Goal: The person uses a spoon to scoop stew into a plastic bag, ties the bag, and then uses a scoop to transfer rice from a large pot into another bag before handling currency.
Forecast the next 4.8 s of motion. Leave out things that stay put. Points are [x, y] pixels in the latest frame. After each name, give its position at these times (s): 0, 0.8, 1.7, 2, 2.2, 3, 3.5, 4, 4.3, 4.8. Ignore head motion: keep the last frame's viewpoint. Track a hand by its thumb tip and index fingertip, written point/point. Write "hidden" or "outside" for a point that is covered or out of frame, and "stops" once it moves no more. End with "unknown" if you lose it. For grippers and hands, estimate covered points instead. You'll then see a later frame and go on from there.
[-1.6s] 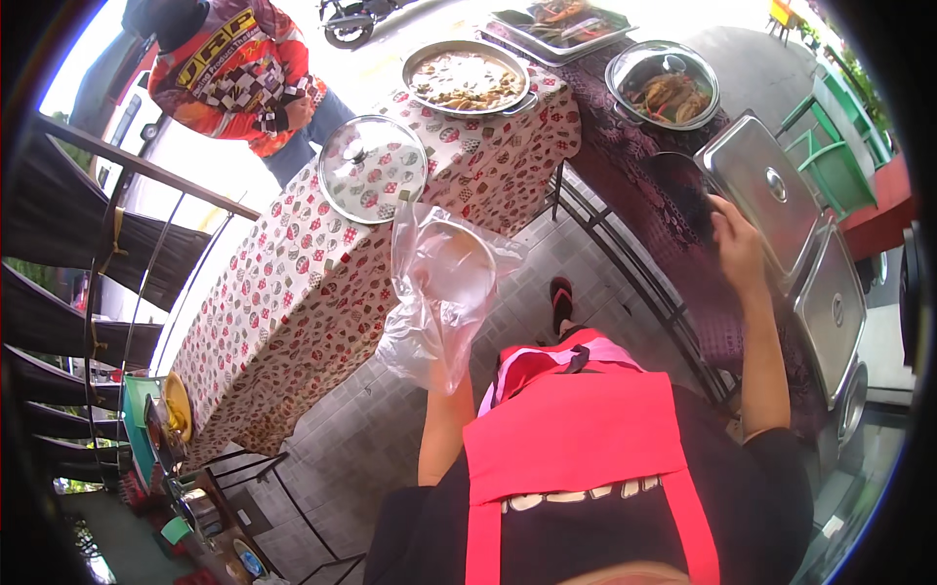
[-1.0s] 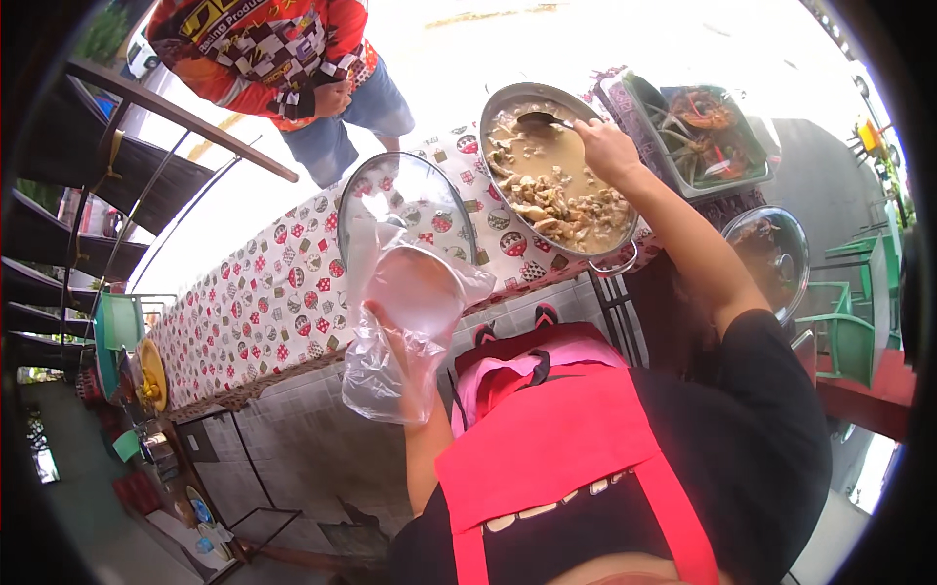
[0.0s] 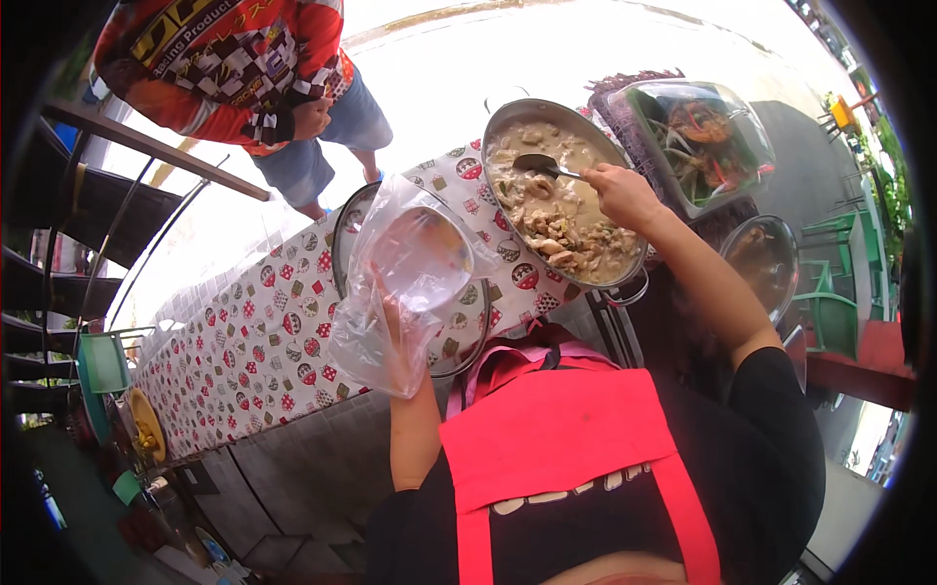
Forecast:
metal serving spoon: [558, 171] [569, 197] [561, 210] [568, 194] [582, 185] [596, 186] [560, 114] [613, 180] [578, 198] [575, 205]
clear plastic bag: [408, 285] [415, 296] [418, 276] [415, 269] [435, 259] [518, 222] [459, 263] [450, 270] [445, 263] [430, 263]
small white bowl: [423, 259] [430, 268] [435, 244] [439, 238] [462, 226] [553, 219] [494, 249] [482, 251] [480, 247] [460, 240]
left hand: [373, 275]/[401, 246] [383, 281]/[404, 250] [398, 255]/[415, 227] [401, 248]/[417, 219] [414, 242]/[428, 217] [524, 222]/[506, 195] [441, 255]/[449, 233] [423, 257]/[444, 229] [420, 246]/[455, 221] [420, 246]/[466, 232]
right hand: [602, 186]/[586, 177] [602, 193]/[594, 194] [582, 212]/[577, 212] [595, 199]/[591, 197] [614, 194]/[609, 191] [658, 209]/[644, 192] [594, 133]/[578, 121] [647, 190]/[636, 183] [612, 202]/[600, 194] [607, 205]/[595, 200]

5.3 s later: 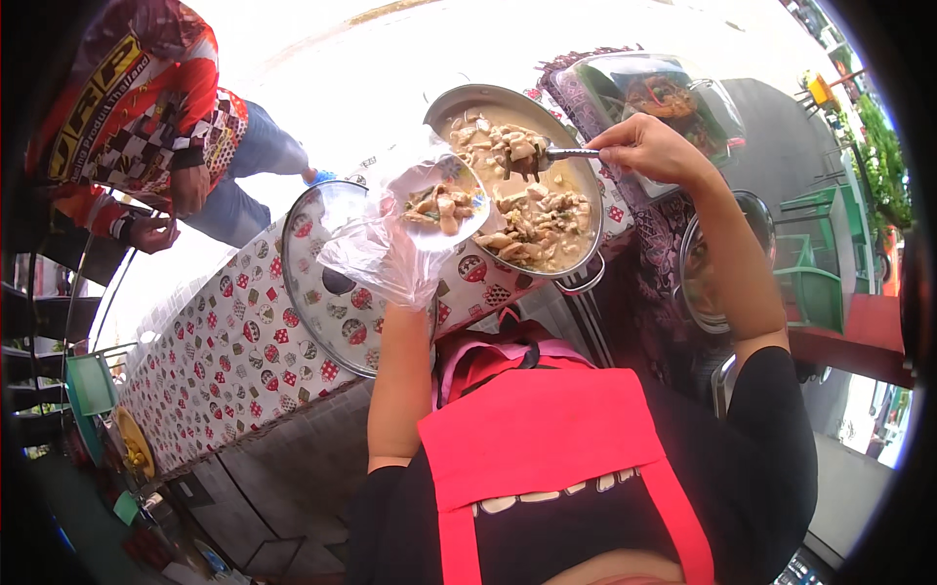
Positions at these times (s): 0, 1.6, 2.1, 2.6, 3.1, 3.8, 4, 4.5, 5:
metal serving spoon: [555, 154] [482, 152] [495, 179] [488, 214] [482, 208] [560, 161] [572, 149] [544, 177] [530, 165]
clear plastic bag: [414, 222] [361, 283] [360, 267] [365, 259] [365, 267] [478, 198] [472, 210] [455, 211] [426, 214]
small white bowl: [441, 205] [382, 262] [385, 251] [393, 238] [386, 243] [510, 187] [502, 195] [486, 197] [448, 201]
left hand: [431, 209]/[453, 194] [372, 279]/[356, 248] [374, 267]/[359, 236] [383, 252]/[368, 222] [342, 253]/[366, 226] [512, 200]/[475, 169] [516, 206]/[468, 177] [420, 191]/[459, 174] [395, 195]/[433, 180]
right hand: [604, 157]/[592, 152] [523, 157]/[509, 150] [527, 203]/[528, 201] [508, 239]/[512, 240] [503, 219]/[501, 224] [617, 190]/[597, 168] [634, 185]/[606, 154] [613, 206]/[587, 183] [557, 179]/[548, 175]

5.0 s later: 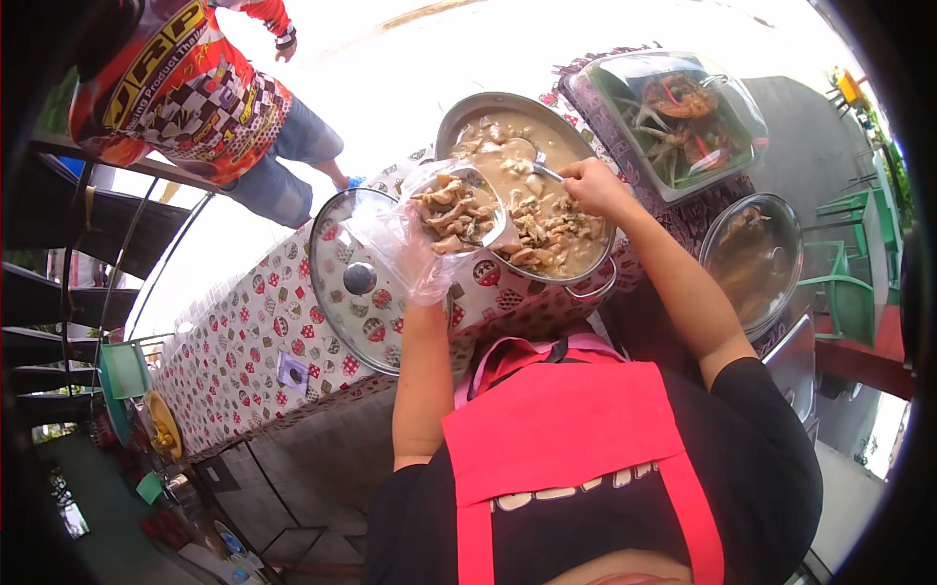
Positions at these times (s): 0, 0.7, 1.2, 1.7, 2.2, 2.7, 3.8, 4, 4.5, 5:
metal serving spoon: [543, 170] [581, 137] [522, 185] [552, 159] [539, 167] [563, 163] [616, 221] [599, 225] hidden hidden
clear plastic bag: [438, 222] [473, 190] [408, 210] [437, 199] [489, 187] [447, 218] [483, 185] [481, 179] [518, 182] [529, 186]
small white bowl: [458, 209] [497, 179] [431, 200] [463, 190] [512, 182] [467, 204] [503, 183] [500, 179] [527, 167] [541, 173]
left hand: [406, 205]/[444, 189] [454, 179]/[474, 166] [403, 199]/[416, 179] [432, 182]/[451, 164] [477, 176]/[495, 165] [451, 203]/[448, 188] [499, 206]/[485, 173] [481, 185]/[484, 164] [489, 187]/[500, 177] [510, 188]/[513, 176]
right hand: [570, 183]/[563, 179] [610, 164]/[603, 157] [557, 200]/[546, 200] [603, 182]/[585, 173] [595, 200]/[582, 184] [581, 185]/[581, 180] [637, 261]/[632, 237] [620, 267]/[615, 246] [580, 219]/[590, 205] [552, 251]/[556, 241]

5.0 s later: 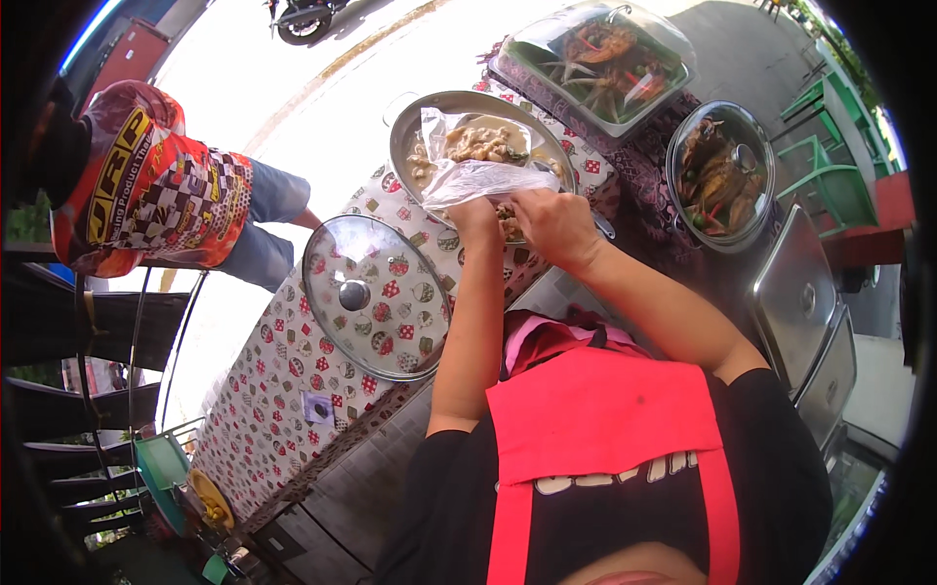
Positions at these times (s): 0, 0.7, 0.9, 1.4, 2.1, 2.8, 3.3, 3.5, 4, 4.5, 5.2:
clear plastic bag: [480, 161] [493, 157] [490, 156] [487, 171] [332, 359] [283, 374] [283, 393] [272, 367] [273, 355] [294, 370] [296, 378]
small white bowl: [488, 148] [497, 141] [502, 140] [494, 195] [344, 356] [302, 377] stops
left hand: [465, 169]/[466, 160] [484, 182]/[483, 166] [447, 188]/[442, 183] [444, 163]/[442, 166] [333, 397]/[325, 391] [273, 375]/[264, 367] [257, 368]/[253, 361] [264, 378]/[234, 359] [307, 346]/[301, 335] [284, 367]/[279, 361] [283, 394]/[287, 390]
right hand: [517, 209]/[520, 199] [519, 162]/[508, 160] [528, 168]/[520, 171] [526, 188]/[523, 195] [361, 352]/[363, 354] [290, 369]/[293, 360] [262, 379]/[260, 362] [261, 356]/[265, 343] [286, 383]/[260, 387] [281, 362]/[300, 367] [284, 377]/[292, 376]

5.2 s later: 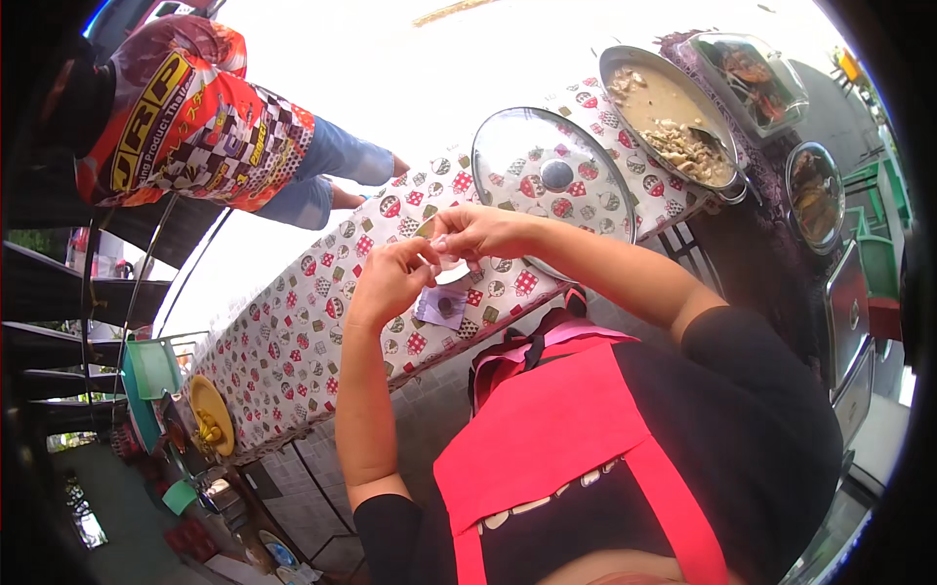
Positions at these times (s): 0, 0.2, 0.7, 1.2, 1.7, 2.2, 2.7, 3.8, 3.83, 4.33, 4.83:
metal serving spoon: [719, 146] [719, 146] [719, 146] [719, 146] [720, 141] [715, 137] [718, 152] [844, 454] [839, 467] [827, 493] hidden
clear plastic bag: [442, 254] [427, 253] [433, 235] [432, 251] [444, 249] stops
round glass pot lid with knob: [553, 189] [553, 189] [553, 189] [553, 189] [553, 189] [558, 192] [575, 180] [643, 105] [642, 104] [671, 105] [671, 105]
left hand: [426, 268]/[433, 264] [414, 248]/[414, 244] [423, 237]/[407, 229] [416, 240]/[412, 239] [424, 221]/[424, 200] [545, 194]/[555, 166] [558, 166]/[562, 144] [641, 84]/[649, 77] [642, 83]/[651, 75] [698, 161]/[700, 146] [693, 304]/[689, 306]
right hand: [436, 246]/[443, 249] [430, 264]/[436, 259] [430, 255]/[415, 229] [424, 249]/[431, 229] [722, 144]/[728, 138] [739, 166]/[740, 171] [740, 175]/[739, 177] [835, 464]/[834, 455] [831, 475]/[831, 466] [819, 501]/[816, 500] [866, 423]/[866, 424]

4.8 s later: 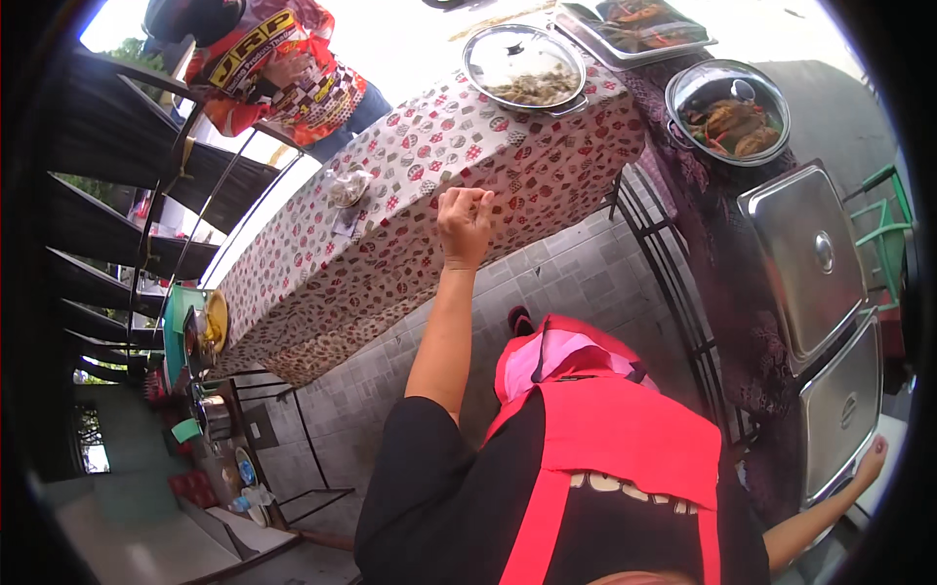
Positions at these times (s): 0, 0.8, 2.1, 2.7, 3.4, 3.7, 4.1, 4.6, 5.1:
folded purple banknote with coin: [346, 222] [346, 222] [354, 226] [380, 187] [263, 459] [258, 476] [235, 454] [239, 454] [232, 458]
left hand: [478, 198]/[474, 200] [362, 229]/[350, 223] [309, 290]/[313, 297] [279, 382]/[284, 387] [267, 467]/[264, 464] [262, 477]/[258, 479] [237, 458]/[235, 460] [248, 486]/[246, 489] [251, 487]/[247, 486]
right hand: [877, 419]/[878, 422] [348, 191]/[353, 180] [371, 245]/[354, 237] [382, 194]/[386, 190] [259, 449]/[262, 455] [256, 473]/[260, 474] [239, 452]/[242, 452] [242, 454]/[237, 450] [260, 482]/[262, 481]

